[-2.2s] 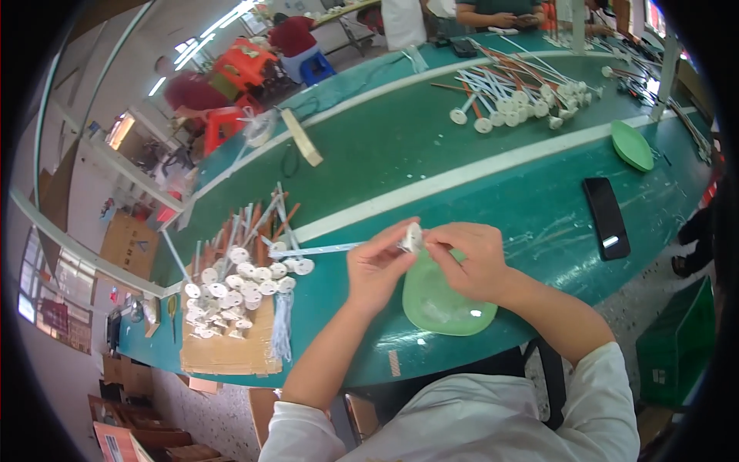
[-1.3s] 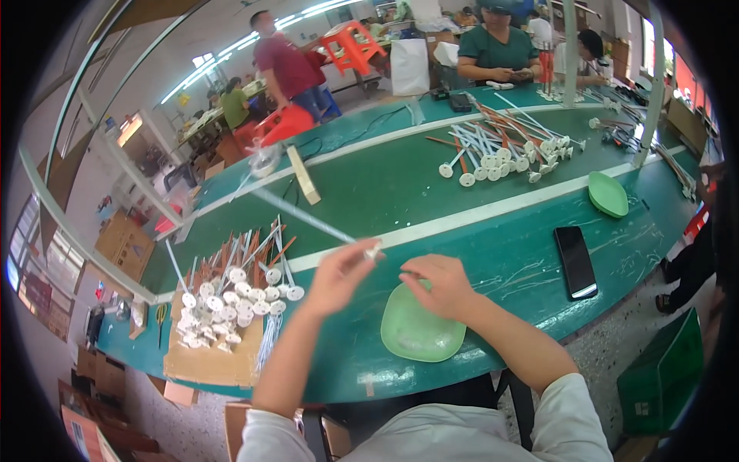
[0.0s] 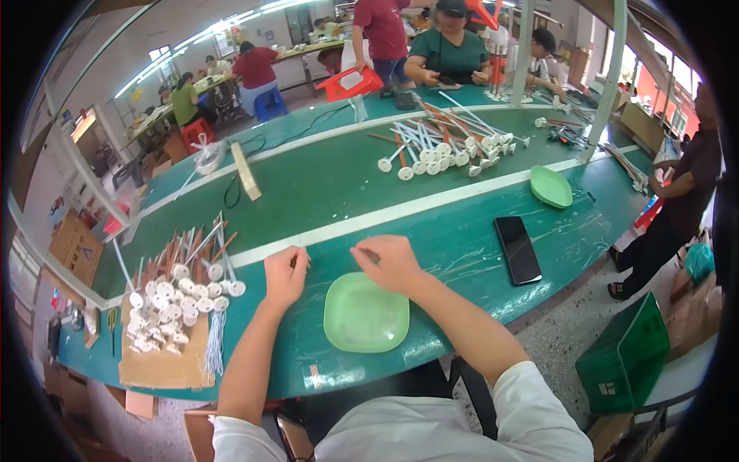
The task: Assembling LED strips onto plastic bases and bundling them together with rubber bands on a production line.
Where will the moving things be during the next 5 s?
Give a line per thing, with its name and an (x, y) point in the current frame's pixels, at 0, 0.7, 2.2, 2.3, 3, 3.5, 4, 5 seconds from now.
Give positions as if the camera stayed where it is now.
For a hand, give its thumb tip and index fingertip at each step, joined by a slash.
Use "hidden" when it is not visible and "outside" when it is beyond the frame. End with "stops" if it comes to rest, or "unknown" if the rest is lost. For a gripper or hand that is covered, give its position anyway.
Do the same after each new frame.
bunch of white and orange LED strips: (479, 139) (479, 139) (476, 149) (472, 148) (475, 124) (494, 88) (475, 79) (328, 198)
left hand: (304, 250)/(305, 261) (317, 259)/(317, 271) (315, 271)/(311, 281) (315, 271)/(310, 280) (322, 269)/(314, 277) (323, 268)/(317, 274) (449, 159)/(422, 117) (319, 156)/(337, 158)
right hand: (356, 252)/(360, 251) (382, 281)/(390, 278) (459, 141)/(474, 133) (455, 143)/(467, 143) (472, 114)/(478, 108) (490, 74)/(499, 67) (467, 58)/(486, 52) (317, 174)/(339, 154)

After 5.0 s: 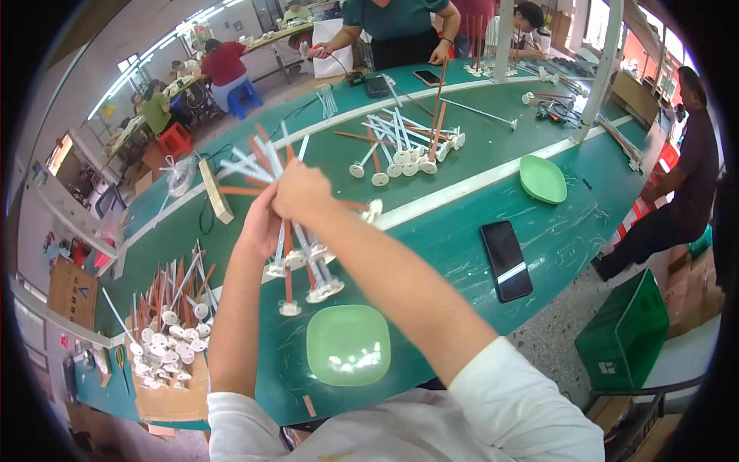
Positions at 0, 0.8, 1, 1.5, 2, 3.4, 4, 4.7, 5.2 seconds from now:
bunch of white and orange LED strips: (294, 225) (316, 249) (316, 249) (316, 249) (316, 249) (316, 249) (313, 263) (319, 260) hidden
bunch of white and orange LED strips: (398, 144) (398, 144) (398, 144) (398, 144) (384, 149) (355, 217) (357, 231) (362, 227) hidden
white LED strip with round base: (479, 112) (479, 112) (479, 112) (479, 112) (479, 112) (479, 112) (479, 112) (479, 112) (429, 121)
left hand: (276, 181)/(298, 178) (258, 217)/(274, 223) (257, 220)/(273, 227) (265, 223)/(273, 230) (269, 223)/(275, 228) (299, 239)/(296, 229) (278, 209)/(272, 203) (185, 346)/(185, 339) (252, 405)/(233, 396)
right hand: (280, 199)/(301, 170) (450, 112)/(468, 115) (416, 117)/(427, 108) (362, 152)/(388, 121) (365, 159)/(387, 122) (327, 210)/(335, 189) (317, 227)/(331, 199) (480, 111)/(480, 102) (455, 143)/(456, 143)

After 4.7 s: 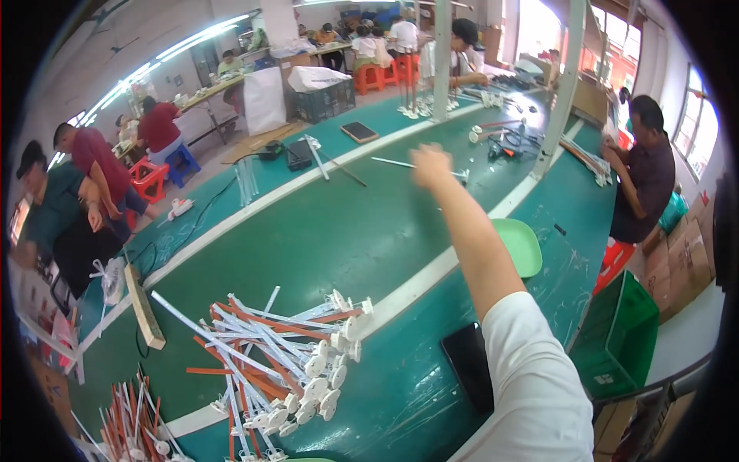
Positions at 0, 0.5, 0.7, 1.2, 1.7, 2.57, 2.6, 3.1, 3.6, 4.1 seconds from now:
white LED strip with round base: (413, 166) (358, 201) (283, 292) (275, 290) (266, 287) stops
bundle of LED strips with round bases: hidden hidden hidden (146, 448) (146, 448) (154, 420) (152, 420) (147, 414) (145, 451) outside
left hand: outside outside outside outside outside outside outside outside outside/(139, 452) unknown
right hand: (421, 169)/(419, 157) (393, 222)/(395, 220) (342, 284)/(348, 281) (306, 251)/(312, 246) (153, 426)/(158, 398) (139, 419)/(144, 408) (139, 419)/(143, 408) (129, 408)/(119, 375) (127, 425)/(106, 382) outside

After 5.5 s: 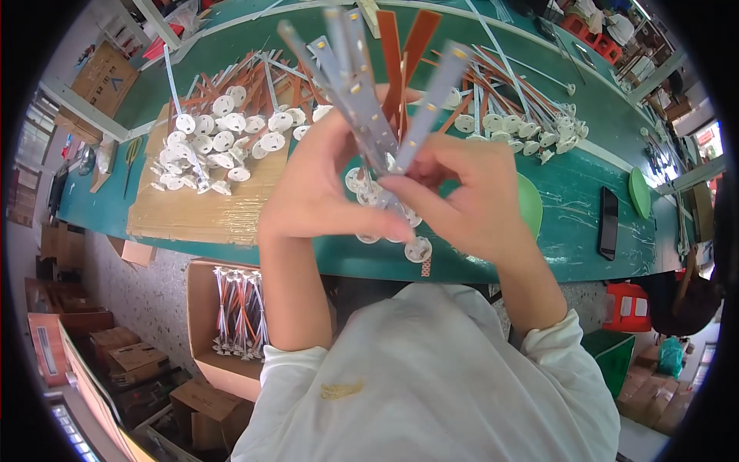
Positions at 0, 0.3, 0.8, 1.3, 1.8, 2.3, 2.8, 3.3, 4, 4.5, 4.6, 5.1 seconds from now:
bundle of LED strips with round bases: (383, 156) (349, 161) (369, 160) (380, 167) (383, 163) (365, 145) (354, 133) (347, 153) (371, 111) (389, 143) (377, 144) (345, 140)
left hand: (402, 189)/(394, 98) (376, 179)/(373, 148) (374, 161)/(367, 148) (392, 164)/(383, 145) (381, 150)/(382, 146) (336, 117)/(346, 116) (379, 131)/(369, 112) (403, 66)/(392, 69) (370, 107)/(335, 22) (398, 109)/(406, 100) (390, 117)/(401, 104) (348, 123)/(370, 120)
right hand: (394, 181)/(403, 173) (424, 174)/(420, 146) (405, 184)/(404, 172) (398, 198)/(394, 168) (413, 169)/(409, 168) (386, 127)/(400, 140) (350, 152)/(404, 20) (194, 75)/outside (309, 79)/(310, 78) (330, 46)/(342, 76) (341, 104)/(351, 99) (595, 184)/(591, 173)

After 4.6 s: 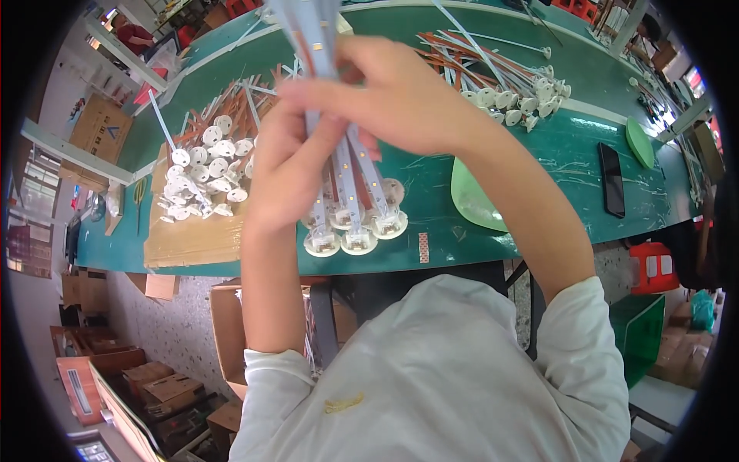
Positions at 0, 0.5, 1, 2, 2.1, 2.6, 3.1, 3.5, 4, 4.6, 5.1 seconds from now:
bundle of LED strips with round bases: (335, 133) (308, 136) (177, 236) (249, 267) (251, 266) (274, 250) (354, 237) (388, 251) (400, 252) (407, 247) (363, 241)
white twist tie: hidden hidden hidden (287, 176) (293, 164) (294, 173) (384, 250) (403, 262) (414, 256) (393, 273) (369, 266)
left hand: (344, 107)/(355, 94) (309, 121)/(331, 115) (144, 236)/(163, 226) (243, 270)/(269, 254) (246, 267)/(270, 242) (270, 261)/(290, 227) (356, 256)/(389, 227) (385, 262)/(420, 261) (402, 269)/(429, 272) (415, 276)/(425, 274) (369, 270)/(393, 267)
right hand: (302, 106)/(317, 101) (584, 138)/(578, 128) (693, 233)/(696, 220) (298, 163)/(296, 164) (297, 143)/(293, 144) (313, 164)/(310, 164) (418, 260)/(402, 245) (441, 276)/(420, 266) (432, 264)/(432, 253) (423, 292)/(401, 271) (394, 271)/(383, 262)

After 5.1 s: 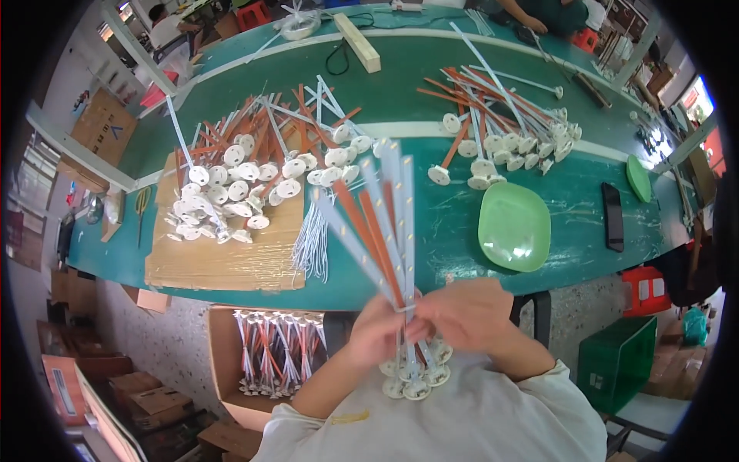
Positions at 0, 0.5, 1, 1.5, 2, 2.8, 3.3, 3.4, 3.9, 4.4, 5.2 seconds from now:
bundle of LED strips with round bases: (398, 283) (397, 252) (412, 290) (441, 276) (440, 295) (426, 308) (428, 305) (423, 299) (381, 305) (408, 317) (407, 316)
white twist tie: (405, 308) (419, 275) (418, 324) (432, 325) (445, 325) (440, 314) (436, 307) (436, 306) (399, 328) (415, 342) (419, 328)
left hand: (406, 311)/(425, 307) (392, 277)/(413, 274) (402, 310)/(421, 318) (434, 299)/(450, 297) (438, 318)/(435, 323) (425, 331)/(436, 309) (423, 321)/(432, 305) (422, 320)/(431, 304) (385, 327)/(395, 309) (398, 333)/(408, 315) (408, 323)/(411, 321)
right hand: (429, 311)/(421, 305) (428, 289)/(437, 278) (428, 330)/(438, 312) (469, 315)/(471, 307) (444, 326)/(439, 326) (429, 339)/(426, 342) (455, 323)/(446, 315) (453, 322)/(442, 316) (409, 336)/(405, 345) (433, 334)/(420, 326) (419, 321)/(405, 325)

